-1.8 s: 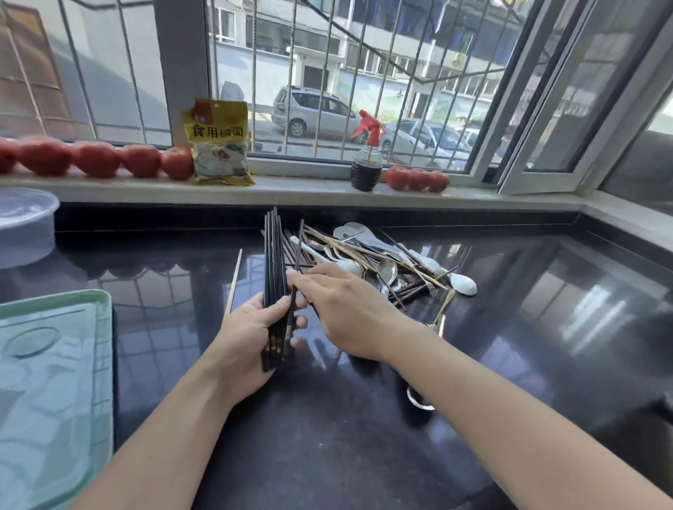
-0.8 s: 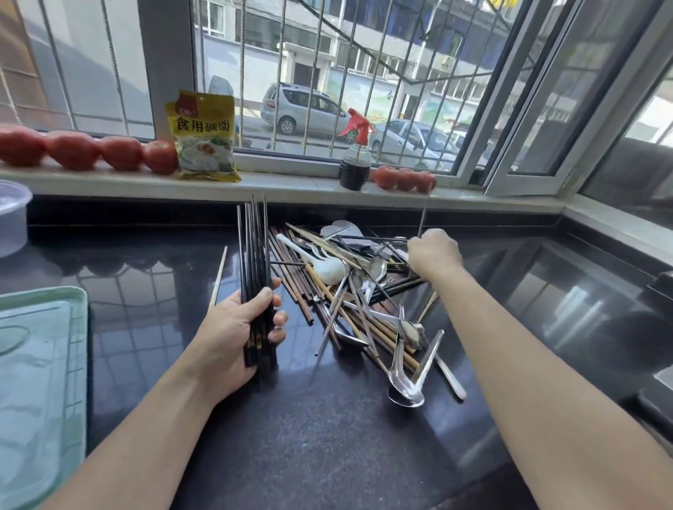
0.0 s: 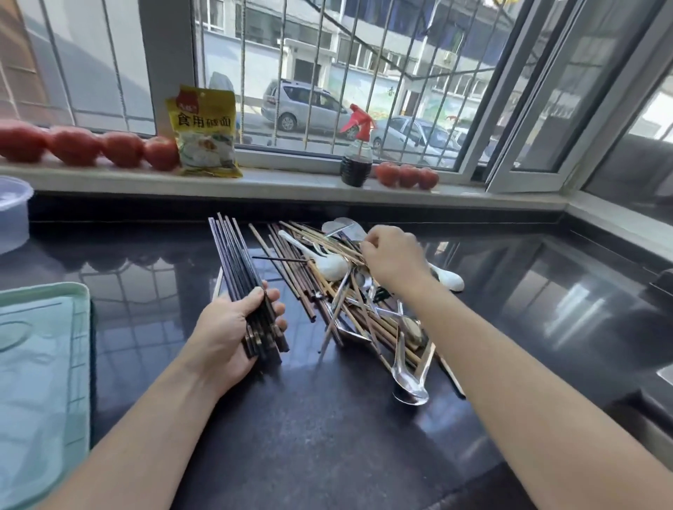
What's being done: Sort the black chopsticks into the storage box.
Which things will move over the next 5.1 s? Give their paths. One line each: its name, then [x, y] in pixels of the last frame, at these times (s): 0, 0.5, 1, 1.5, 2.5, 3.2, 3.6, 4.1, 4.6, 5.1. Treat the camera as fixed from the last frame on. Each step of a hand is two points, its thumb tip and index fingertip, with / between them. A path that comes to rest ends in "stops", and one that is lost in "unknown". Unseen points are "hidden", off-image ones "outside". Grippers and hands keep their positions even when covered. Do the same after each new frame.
bundle of black chopsticks: [246, 287] [244, 286] [230, 267] [282, 288] [256, 251] [229, 261] [223, 263] [225, 269] [189, 272] [202, 275]
black chopstick: hidden [396, 258] [410, 201] [324, 321] hidden hidden hidden hidden hidden hidden
black chopstick: hidden hidden [400, 285] [400, 285] [400, 285] [410, 286] [400, 272] [237, 233] hidden hidden
left hand: [263, 288]/[268, 283] [263, 288]/[268, 281] [245, 274]/[253, 269] [296, 312]/[304, 314] [286, 290]/[282, 304] [264, 277]/[251, 297] [257, 286]/[259, 283] [249, 254]/[270, 269] [221, 270]/[232, 287] [228, 264]/[233, 283]
right hand: [366, 242]/[365, 253] [402, 275]/[399, 280] [448, 202]/[436, 223] [383, 265]/[389, 284] [258, 242]/[263, 233] [427, 291]/[411, 285] [446, 243]/[426, 239] [274, 281]/[261, 289] [237, 314]/[234, 314] [315, 275]/[329, 265]

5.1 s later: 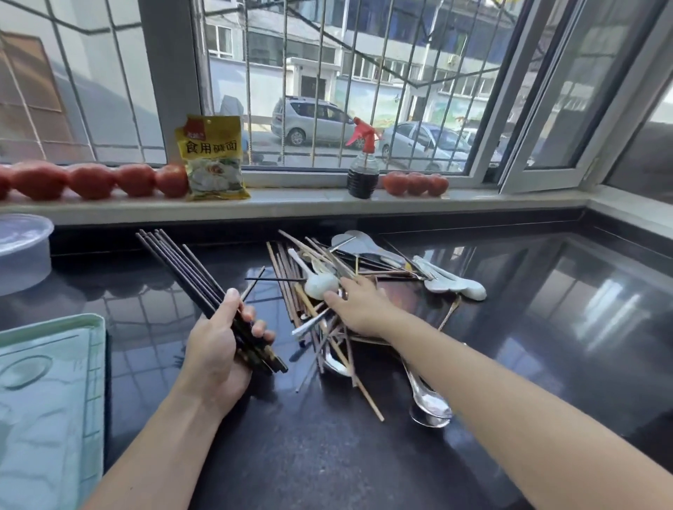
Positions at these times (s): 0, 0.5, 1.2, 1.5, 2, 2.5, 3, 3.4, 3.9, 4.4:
bundle of black chopsticks: [212, 301] [219, 302] [220, 302] [221, 300] [223, 298] [250, 301] [219, 300] [219, 301] [216, 301] [205, 305]
black chopstick: [384, 274] [371, 274] [369, 273] [374, 273] [402, 265] [271, 274] hidden hidden hidden hidden
black chopstick: hidden hidden hidden hidden hidden hidden [356, 257] [359, 260] [375, 203] [216, 265]
left hand: [237, 288]/[242, 307] [244, 289]/[247, 306] [245, 288]/[247, 305] [245, 288]/[247, 306] [248, 289]/[248, 306] [280, 296]/[289, 314] [251, 299]/[247, 289] [251, 299]/[247, 290] [244, 288]/[243, 300] [232, 292]/[253, 284]
right hand: [326, 292]/[340, 281] [395, 269]/[381, 271] [388, 276]/[381, 276] [399, 277]/[394, 279] [441, 265]/[430, 263] [284, 250]/[264, 260] [373, 264]/[372, 263] [379, 265]/[377, 266] [402, 233]/[396, 234] [250, 302]/[250, 296]

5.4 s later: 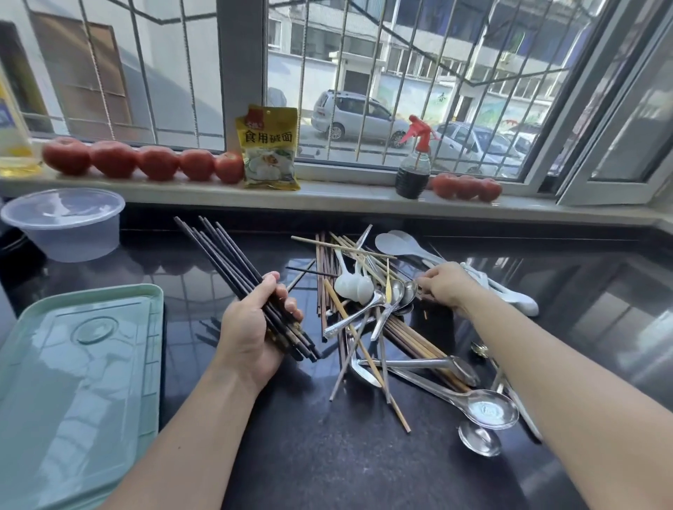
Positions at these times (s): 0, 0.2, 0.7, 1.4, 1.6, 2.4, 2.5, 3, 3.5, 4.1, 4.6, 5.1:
bundle of black chopsticks: [252, 289] [258, 291] [254, 294] [156, 266] [197, 254] [283, 291] [284, 298] [275, 313] outside hidden outside hidden
black chopstick: [419, 276] [432, 269] [370, 262] hidden hidden hidden hidden hidden hidden hidden hidden hidden
long thin gold spoon: hidden [385, 272] [334, 278] [284, 282] stops
left hand: [278, 276]/[281, 277] [280, 279]/[289, 276] [278, 287]/[287, 283] [194, 278]/[192, 276] [230, 274]/[230, 275] [282, 353]/[297, 342] [282, 365]/[286, 367] [286, 373]/[302, 386] outside outside outside unknown
right hand: [419, 283]/[418, 290] [462, 295]/[462, 301] [399, 297]/[389, 308] [318, 319]/[311, 315] [312, 336]/[302, 335] [222, 339]/[269, 259] [219, 286]/[249, 240] [223, 294]/[253, 340] outside outside outside outside

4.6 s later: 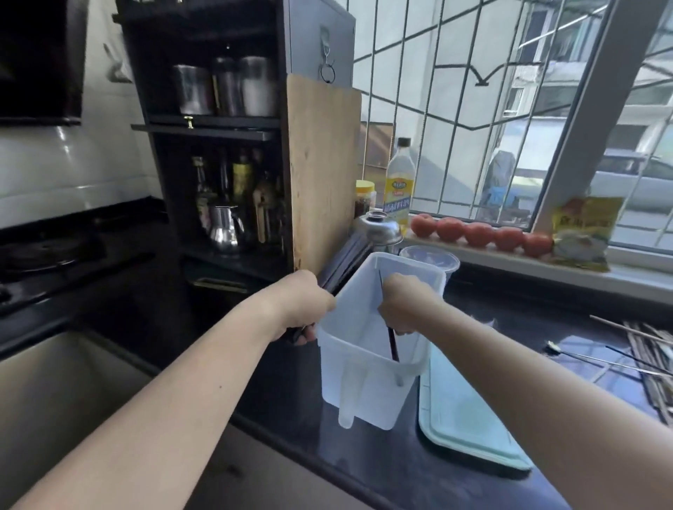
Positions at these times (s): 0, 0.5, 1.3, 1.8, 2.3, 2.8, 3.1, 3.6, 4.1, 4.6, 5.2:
bundle of black chopsticks: [331, 282] [346, 265] [355, 259] [351, 253] [376, 262] [353, 256] [359, 258] [362, 257] [366, 260] [359, 255] [369, 261]
black chopstick: [387, 315] [393, 381] [386, 388] stops
black chopstick: hidden hidden [426, 275] [406, 393] [395, 393] [395, 393] [395, 393] hidden hidden hidden hidden
black chopstick: hidden hidden hidden hidden [399, 257] [397, 353] [402, 380] [389, 398] [402, 393] hidden hidden
black chopstick: hidden hidden hidden hidden hidden hidden hidden hidden [385, 240] [426, 284] [399, 391]
left hand: [330, 303]/[323, 307] [367, 279]/[360, 287] [375, 282]/[370, 280] [362, 268]/[356, 269] [395, 274]/[393, 276] [365, 264]/[364, 275] [369, 265]/[368, 278] [372, 266]/[373, 276] [383, 263]/[379, 276] [372, 264]/[371, 267] [378, 267]/[376, 276]
right hand: [400, 313]/[396, 311] [396, 337]/[406, 352] [418, 264]/[412, 279] [391, 365]/[403, 377] [396, 267]/[386, 293] [381, 328]/[385, 332] [396, 355]/[404, 376] [381, 377]/[380, 376] [405, 259]/[393, 270] [425, 253]/[409, 280] [405, 270]/[399, 284]

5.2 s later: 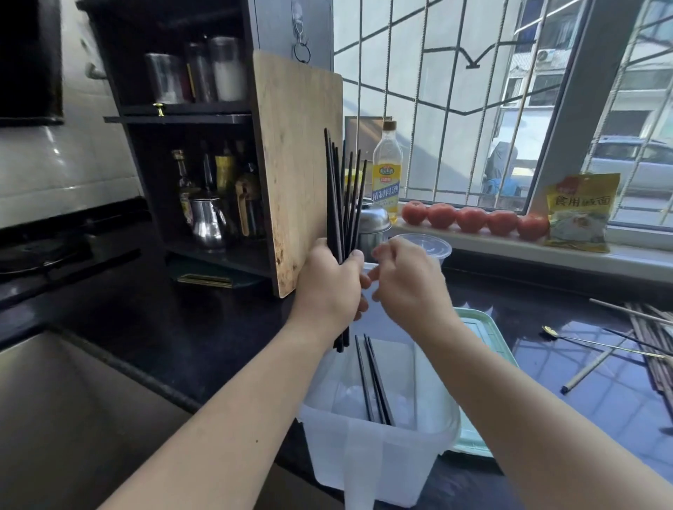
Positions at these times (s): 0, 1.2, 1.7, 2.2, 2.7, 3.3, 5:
bundle of black chopsticks: [342, 242] [358, 233] [349, 224] [334, 239] [334, 218] [348, 237] [324, 239]
black chopstick: hidden [381, 227] [377, 384] hidden hidden hidden hidden
black chopstick: hidden hidden hidden [354, 223] [375, 373] hidden hidden
black chopstick: hidden hidden hidden hidden hidden [372, 221] [360, 361]
left hand: [352, 248]/[350, 258] [372, 249]/[382, 253] [352, 246]/[356, 259] [349, 251]/[345, 245] [344, 234]/[343, 250] [363, 245]/[373, 251] [336, 245]/[335, 251]
right hand: [382, 252]/[378, 267] [370, 240]/[358, 268] [384, 361]/[386, 377] [372, 241]/[358, 260] [375, 339]/[374, 355] [371, 236]/[358, 245] [366, 346]/[365, 343]

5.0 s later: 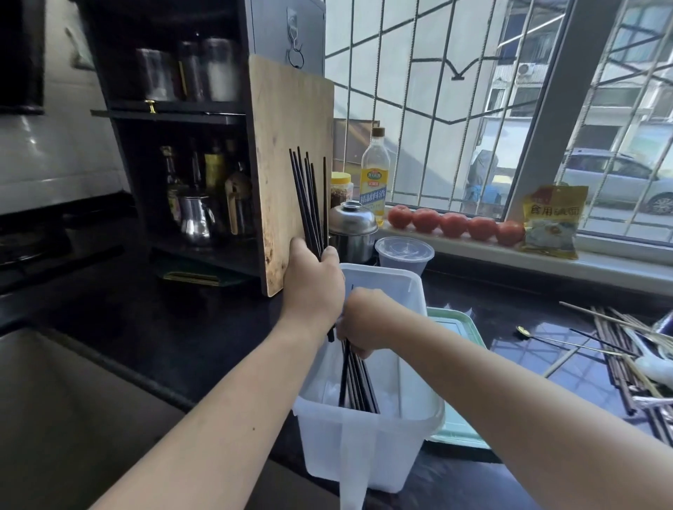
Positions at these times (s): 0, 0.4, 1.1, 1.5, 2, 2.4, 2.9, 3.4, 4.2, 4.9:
bundle of black chopsticks: [316, 240] [323, 242] [323, 227] [327, 243] [321, 224] [325, 226] [355, 221] [322, 222] [362, 226] [329, 222]
black chopstick: hidden [339, 226] [379, 350] [366, 372] hidden hidden hidden hidden hidden hidden
black chopstick: hidden hidden hidden [342, 233] [401, 234] [366, 366] hidden hidden hidden hidden
black chopstick: hidden hidden hidden hidden hidden hidden [372, 221] [367, 369] hidden hidden
black chopstick: hidden hidden hidden hidden hidden hidden hidden hidden [402, 219] [367, 373]
left hand: [326, 246]/[326, 251] [331, 246]/[333, 254] [331, 239]/[328, 258] [334, 247]/[339, 254] [327, 236]/[333, 250] [325, 240]/[330, 260] [360, 239]/[374, 244] [326, 239]/[335, 254] [365, 244]/[381, 249] [336, 236]/[350, 251]
right hand: [352, 343]/[351, 341] [353, 310]/[346, 315] [369, 327]/[376, 327] [372, 263]/[368, 270] [397, 223]/[400, 240] [365, 339]/[368, 352] [366, 234]/[362, 243] [370, 354]/[372, 372] [394, 220]/[391, 222] [375, 245]/[372, 260]

